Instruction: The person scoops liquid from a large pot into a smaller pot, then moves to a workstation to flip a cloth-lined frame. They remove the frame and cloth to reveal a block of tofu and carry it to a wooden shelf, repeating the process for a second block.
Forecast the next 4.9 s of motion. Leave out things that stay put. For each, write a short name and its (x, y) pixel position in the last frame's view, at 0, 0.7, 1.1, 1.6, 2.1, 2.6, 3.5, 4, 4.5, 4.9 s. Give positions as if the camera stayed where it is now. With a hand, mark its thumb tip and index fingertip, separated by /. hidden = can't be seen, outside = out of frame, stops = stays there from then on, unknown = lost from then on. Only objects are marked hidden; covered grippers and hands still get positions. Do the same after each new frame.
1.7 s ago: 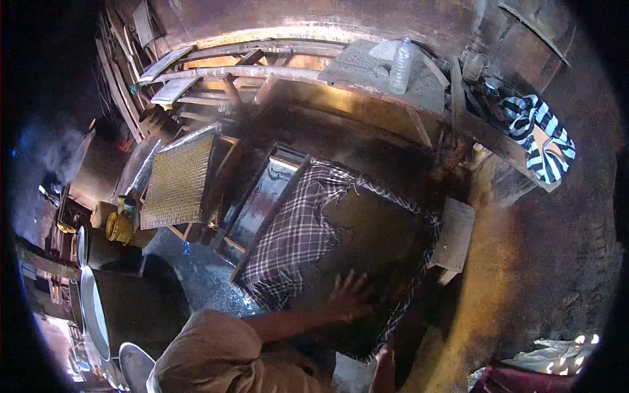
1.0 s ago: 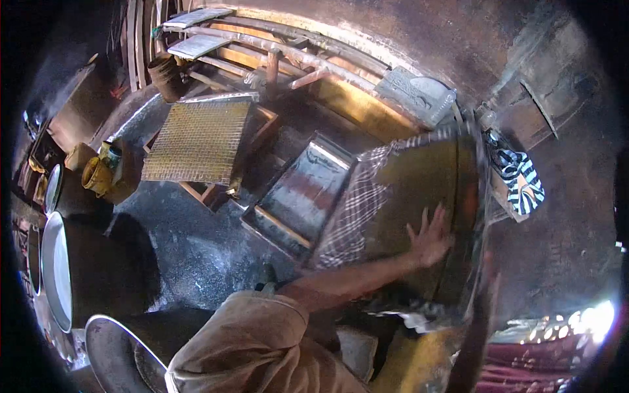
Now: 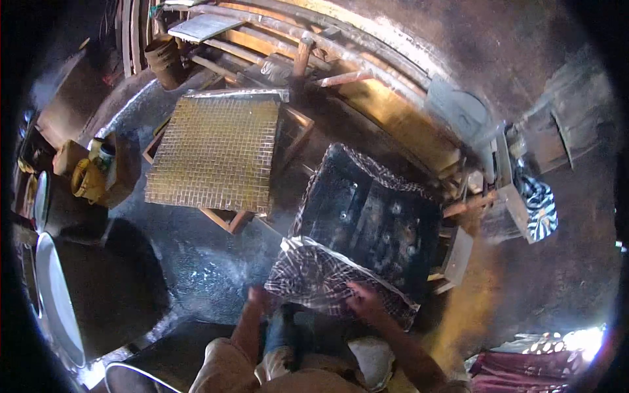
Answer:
wooden tofu mold with grid bottom: (366, 228) (366, 228) (366, 228) (366, 228) (366, 237) (363, 243) (283, 169) (185, 134) (211, 123) (223, 130)
dark plaid cloth: (329, 280) (302, 310) (384, 171) hidden hidden hidden (352, 232) stops
left hand: (267, 271)/(271, 269) (238, 290)/(229, 276) (312, 221)/(312, 206) (358, 155)/(348, 137) (301, 251)/(282, 253) (299, 260)/(278, 265) (212, 206)/(229, 216) (115, 124)/(125, 118) (215, 192)/(192, 184) (217, 201)/(199, 192)
right hand: (352, 297)/(354, 281) (353, 350)/(351, 346) (402, 260)/(408, 248) (422, 201)/(435, 195) (427, 268)/(425, 272) (432, 264)/(430, 270) (302, 21)/(299, 31) (198, 215)/(202, 194) (211, 221)/(210, 212) (343, 274)/(342, 272)

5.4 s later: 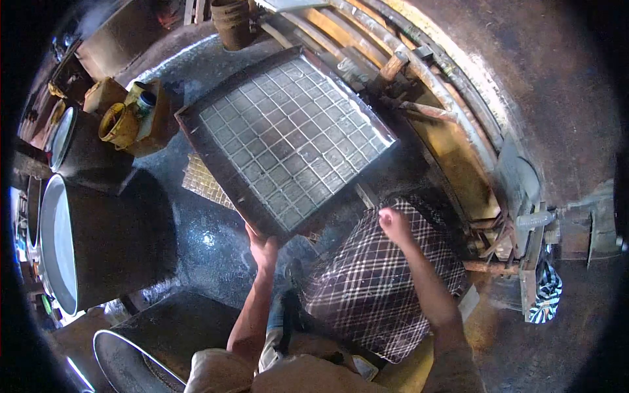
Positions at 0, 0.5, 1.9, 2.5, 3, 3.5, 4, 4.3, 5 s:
dark plaid cloth: (383, 285) (374, 273) (470, 352) hidden hidden hidden hidden hidden hidden
white tofu slab: hidden hidden (412, 319) (408, 308) (417, 292) (415, 288) (421, 293) (421, 298) (179, 174)
left hand: (271, 233)/(251, 213) (300, 280)/(299, 275) outside (318, 295)/(316, 283) (339, 269)/(338, 263) (348, 250)/(339, 237) (387, 264)/(374, 249) (379, 262)/(361, 253) (133, 156)/(135, 158)
right hand: (381, 217)/(381, 214) (365, 206)/(370, 203) (525, 357)/(529, 349) (420, 347)/(419, 342) (429, 328)/(428, 325) (436, 323)/(433, 321) (441, 309)/(443, 305) (463, 311)/(466, 305) (331, 151)/(333, 147)

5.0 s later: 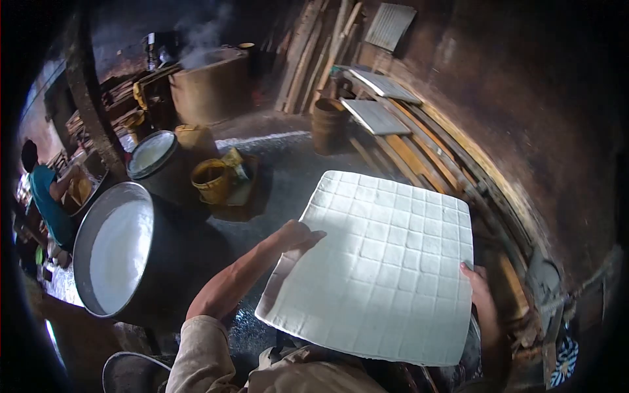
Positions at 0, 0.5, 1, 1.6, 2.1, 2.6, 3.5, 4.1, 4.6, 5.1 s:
white tofu slab: (378, 263) (288, 143) (260, 94) (241, 71) (201, 73) (162, 77) (109, 101) (84, 118) (67, 131) (58, 142)
left hand: (322, 236)/(311, 236) (248, 138)/(249, 137) (230, 95)/(226, 103) (218, 79)/(216, 87) (179, 95)/(180, 102) (148, 93)/(148, 99) (99, 118)/(98, 126) (75, 135)/(75, 142) (61, 146)/(60, 153) (53, 155)/(54, 161)
right hand: (463, 263)/(460, 261) (352, 131)/(353, 135) (299, 75)/(300, 77) (265, 52)/(265, 54) (209, 59)/(212, 59) (164, 70)/(165, 71) (110, 98)/(112, 98) (88, 110)/(90, 110) (71, 124)/(72, 124) (63, 133)/(64, 134)

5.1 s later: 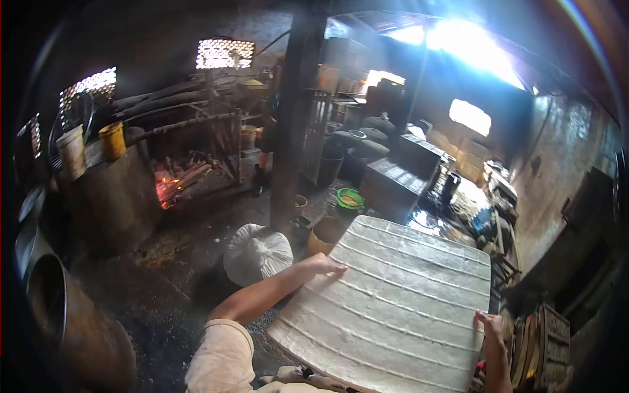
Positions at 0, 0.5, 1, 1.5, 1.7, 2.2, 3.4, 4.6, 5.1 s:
white tofu slab: (393, 305) (403, 281) (399, 275) (392, 275) (377, 285) (353, 283) (328, 343) hidden hidden
left hand: (348, 266)/(335, 269) (363, 255)/(352, 258) (367, 254)/(349, 258) (342, 282)/(330, 289) (341, 294)/(322, 303) (329, 321)/(317, 332) outside unknown
right hand: (478, 311)/(476, 315) (479, 273)/(479, 278) (470, 266)/(472, 270) (444, 252)/(452, 256) (429, 246)/(434, 250) (349, 219)/(344, 223) (243, 289)/(231, 288) unknown

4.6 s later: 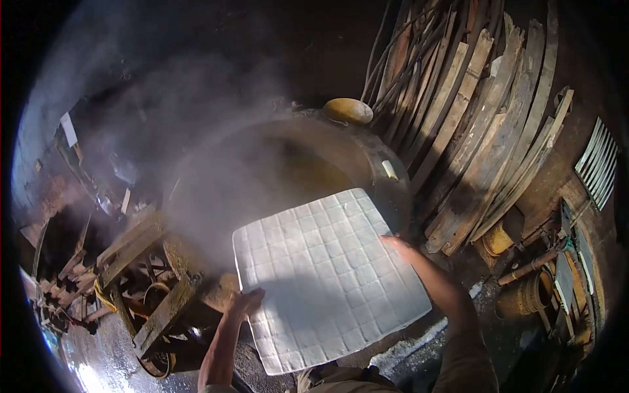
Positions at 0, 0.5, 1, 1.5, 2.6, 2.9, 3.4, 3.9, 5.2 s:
white tofu slab: (326, 277) (321, 278) (442, 292) stops
woven bamboo tray: hidden hidden (521, 378) (521, 378) (521, 378) (524, 376) (520, 384) outside hidden
left hand: (261, 289)/(260, 290) (251, 273)/(225, 269) (514, 270)/(512, 263) (561, 302)/(560, 301) (550, 376)/(549, 376) (545, 376)/(546, 376) (539, 384)/(537, 385) unknown
right hand: (380, 238)/(381, 243) (414, 241)/(412, 238) (551, 322)/(548, 320) (556, 374)/(553, 375) unknown

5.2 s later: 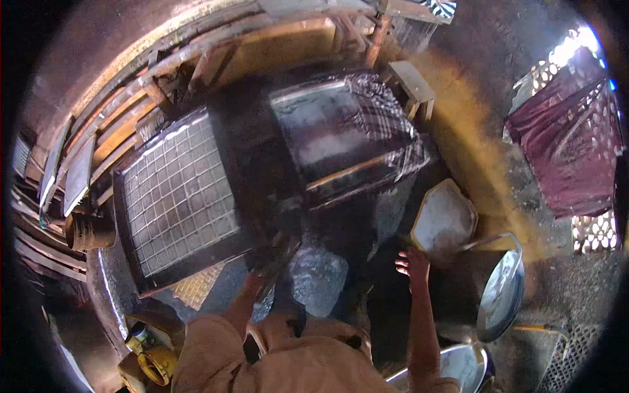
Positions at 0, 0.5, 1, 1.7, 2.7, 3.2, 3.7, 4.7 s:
dark plaid cloth: (388, 123) (388, 123) (381, 127) (379, 131) (479, 21) (173, 142) (180, 211) (180, 211)
woven bamboo tray: (275, 265) (283, 253) stops
gray metal-faced press board: (339, 138) (339, 138) (339, 138) (339, 138) (339, 138) (339, 138) (339, 138) (294, 151)
left hand: (268, 275)/(269, 271) (386, 186)/(385, 187) (380, 145)/(387, 151) (389, 164)/(392, 170) unknown
right hand: (410, 250)/(408, 246) (422, 169)/(418, 169) (393, 158)/(388, 160) (400, 166)/(404, 174) (473, 119)/(465, 116) (195, 55)/(172, 26) (365, 161)/(363, 157) (372, 150)/(374, 151)

